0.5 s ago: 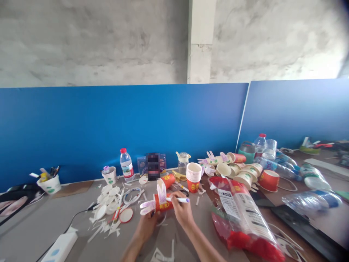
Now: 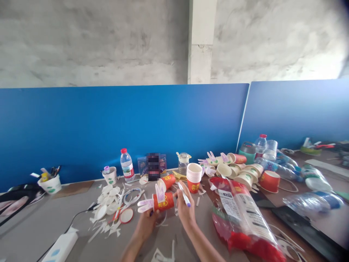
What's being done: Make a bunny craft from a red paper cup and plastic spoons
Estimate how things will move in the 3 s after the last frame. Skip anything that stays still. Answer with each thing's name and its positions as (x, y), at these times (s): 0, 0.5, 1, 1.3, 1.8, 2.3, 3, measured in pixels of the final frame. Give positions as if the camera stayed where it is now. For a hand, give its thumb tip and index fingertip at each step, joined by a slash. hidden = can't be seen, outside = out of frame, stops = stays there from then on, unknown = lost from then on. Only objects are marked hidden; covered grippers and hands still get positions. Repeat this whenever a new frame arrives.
red paper cup bunny with ears: (162, 201) (161, 200) (153, 194) (147, 194) stops
white marker with purple end: (185, 196) (178, 197) (177, 199) (178, 198) (176, 198) (175, 199) (172, 200)
purple marker cap: (151, 213) (146, 209) (140, 205) (135, 205) (135, 206) (139, 207) (146, 208)
right hand: (179, 189)/(175, 183) (172, 199)/(171, 186) (171, 198)/(171, 188) (174, 196)/(173, 187) (173, 199)/(171, 188) (173, 200)/(171, 186) (172, 202)/(169, 187)

